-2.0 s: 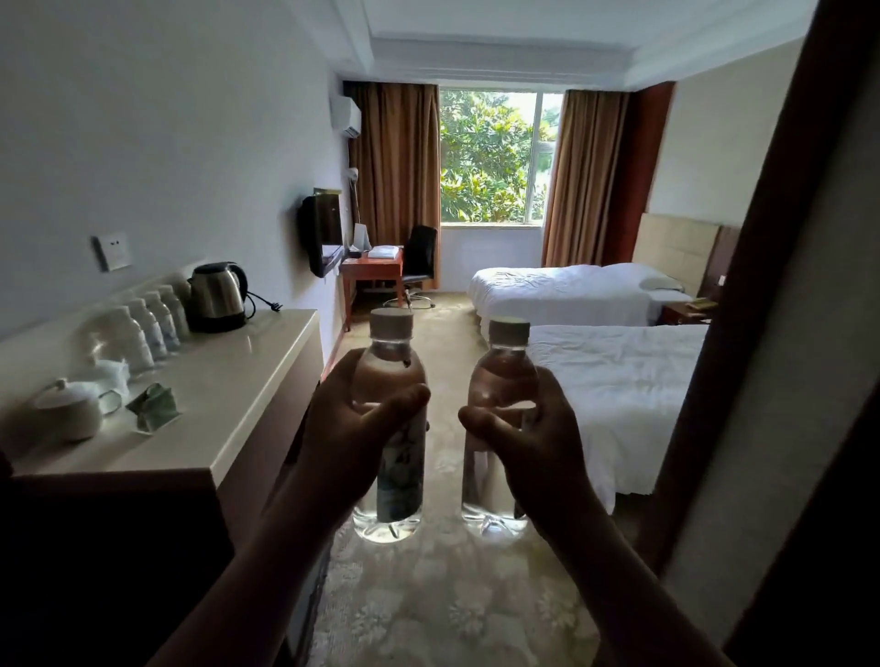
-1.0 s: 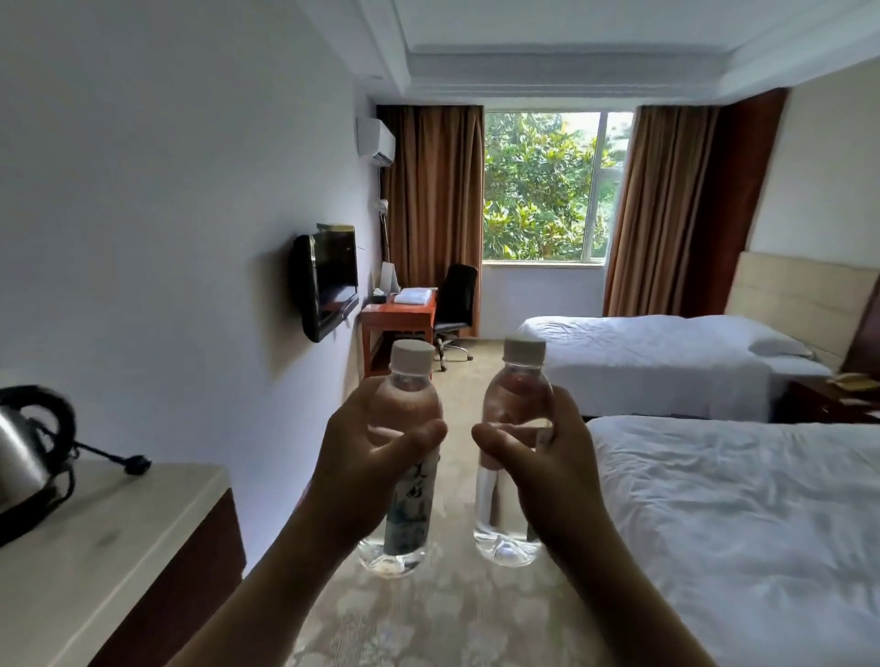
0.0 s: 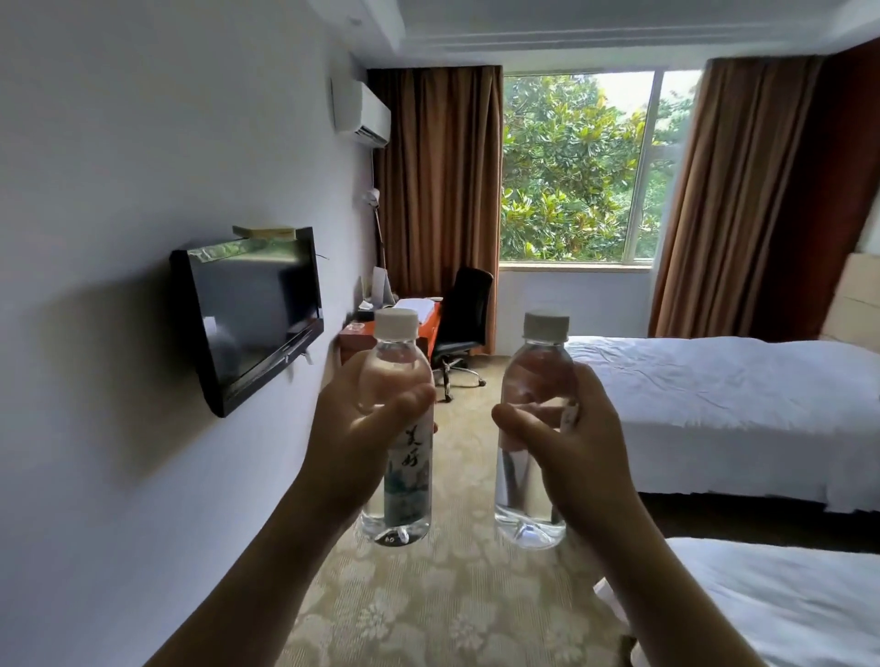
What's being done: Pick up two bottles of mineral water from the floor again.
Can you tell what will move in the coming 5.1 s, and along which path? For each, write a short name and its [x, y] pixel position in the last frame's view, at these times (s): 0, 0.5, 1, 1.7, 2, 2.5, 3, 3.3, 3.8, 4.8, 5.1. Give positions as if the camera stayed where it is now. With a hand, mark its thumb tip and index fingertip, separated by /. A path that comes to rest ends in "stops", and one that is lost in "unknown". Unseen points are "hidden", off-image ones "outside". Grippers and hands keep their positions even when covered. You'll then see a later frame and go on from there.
clear water bottle with white cap: [396, 430] [416, 301] [437, 280] [430, 258] [437, 251] [438, 248] [408, 259] [398, 283] [388, 315] [364, 323] [364, 323]
clear water bottle with white cap: [536, 433] [478, 293] [478, 272] [457, 253] [457, 245] [455, 244] [421, 251] [406, 276] [393, 313] [371, 314] [368, 319]
left hand: [425, 393]/[417, 371] [430, 273]/[426, 270] [449, 259]/[443, 260] [436, 242]/[434, 244] [442, 237]/[440, 238] [446, 239]/[441, 238] [414, 251]/[406, 253] [403, 276]/[397, 281] [394, 311]/[385, 312] [374, 324]/[367, 324] [373, 324]/[364, 324]
right hand: [493, 411]/[526, 364] [461, 284]/[473, 268] [470, 267]/[475, 259] [450, 250]/[453, 246] [452, 242]/[455, 238] [450, 244]/[453, 239] [418, 253]/[417, 248] [404, 276]/[402, 272] [394, 314]/[391, 308] [375, 320]/[372, 310] [374, 323]/[368, 318]

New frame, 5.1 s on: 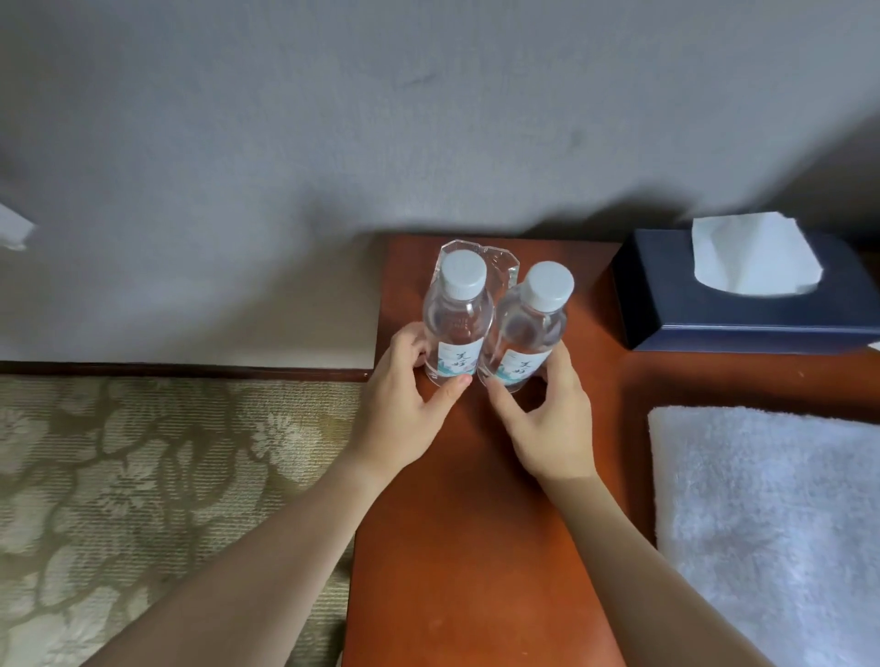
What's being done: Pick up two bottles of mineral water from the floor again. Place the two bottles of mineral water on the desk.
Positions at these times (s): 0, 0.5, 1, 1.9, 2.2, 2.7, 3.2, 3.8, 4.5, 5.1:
clear water bottle with white cap: [525, 329] [523, 318] [678, 354] hidden hidden hidden hidden hidden hidden hidden

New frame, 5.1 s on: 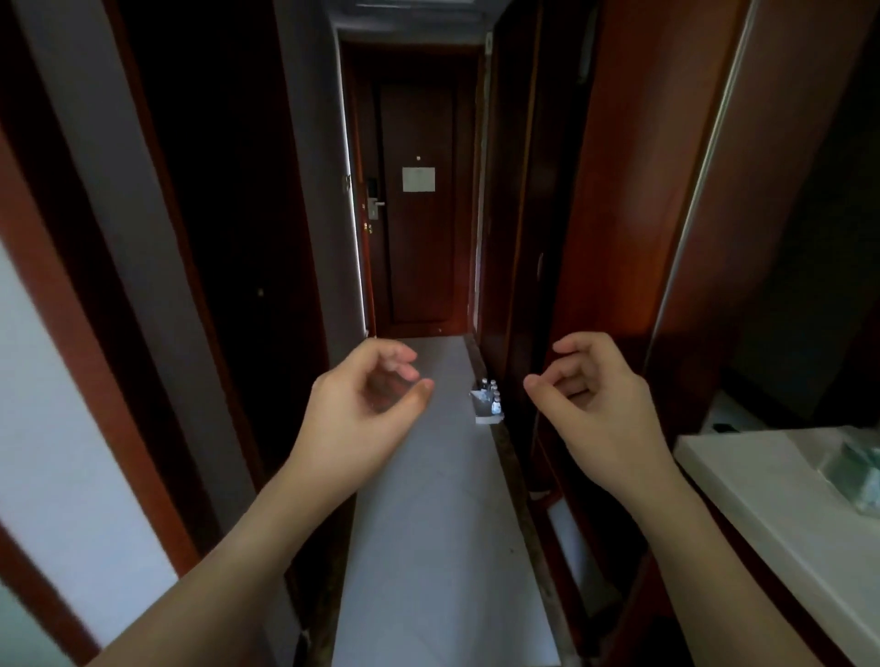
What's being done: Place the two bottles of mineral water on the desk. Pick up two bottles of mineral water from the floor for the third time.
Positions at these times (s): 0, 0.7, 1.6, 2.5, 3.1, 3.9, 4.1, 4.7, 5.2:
clear water bottle with white cap: hidden hidden [482, 387] [482, 387] [482, 387] [483, 387] [482, 375] [492, 259] [491, 192]
clear water bottle with white cap: hidden hidden [494, 397] [494, 397] [494, 397] [496, 407] [496, 397] [507, 270] [506, 196]
left hand: [424, 385]/[418, 364] [410, 242]/[404, 238] [431, 209]/[429, 206] [464, 240]/[464, 236] [480, 303]/[480, 306] [484, 391]/[485, 386] [483, 379]/[483, 376] [492, 262]/[497, 260] [495, 190]/[498, 192]
right hand: [526, 377]/[547, 347] [453, 237]/[460, 228] [455, 205]/[459, 200] [478, 236]/[482, 232] [496, 313]/[499, 310] [490, 402]/[501, 405] [490, 393]/[498, 396] [503, 270]/[507, 269] [507, 191]/[512, 191]

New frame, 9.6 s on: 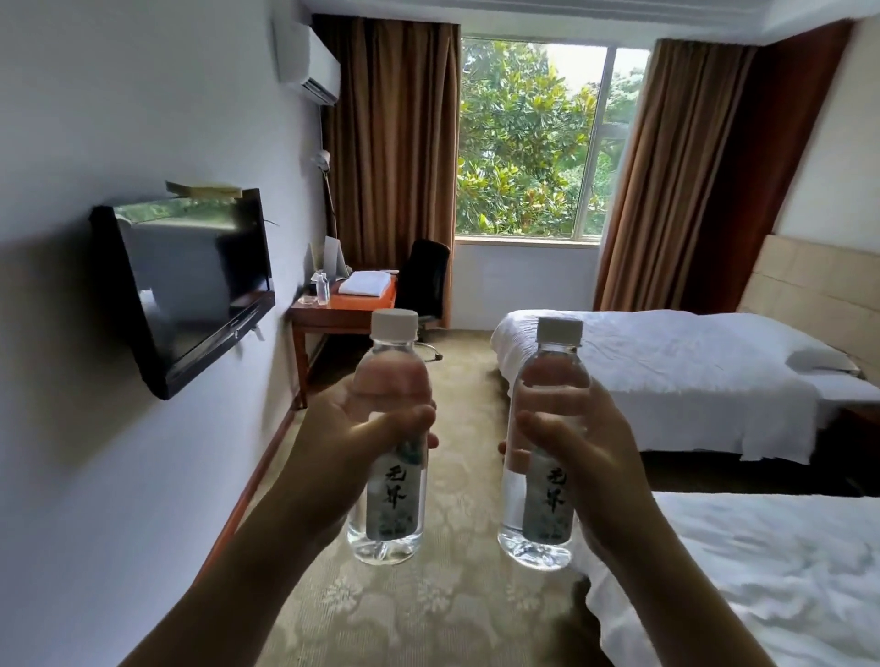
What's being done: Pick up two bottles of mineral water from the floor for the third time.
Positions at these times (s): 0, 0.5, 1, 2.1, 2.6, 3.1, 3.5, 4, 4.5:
clear water bottle with white cap: [389, 440] [406, 278] [440, 249] [573, 231] [663, 234] [733, 241] [795, 244] outside outside
clear water bottle with white cap: [545, 447] [472, 282] [479, 250] [586, 234] [682, 242] [750, 246] [818, 254] outside outside
left hand: [425, 418]/[419, 389] [421, 264]/[420, 264] [451, 239]/[448, 243] [579, 227]/[585, 225] [669, 230]/[677, 232] [741, 237]/[748, 238] [804, 241]/[812, 240] outside outside
right hand: [524, 423]/[523, 375] [460, 269]/[468, 256] [472, 240]/[476, 233] [583, 228]/[595, 225] [679, 235]/[695, 233] [750, 238]/[764, 239] [817, 247]/[834, 247] outside outside

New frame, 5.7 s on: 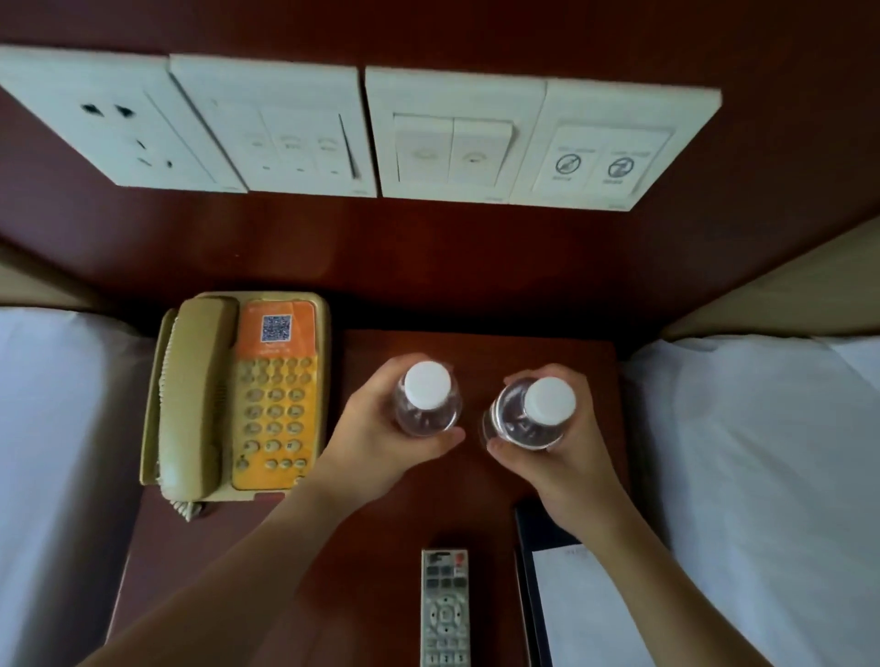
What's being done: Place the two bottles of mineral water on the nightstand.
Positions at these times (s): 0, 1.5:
clear water bottle with white cap: [428, 403] [442, 325]
clear water bottle with white cap: [527, 415] [509, 327]
left hand: [450, 438]/[435, 374] [443, 384]/[438, 319]
right hand: [496, 446]/[528, 380] [468, 386]/[477, 334]

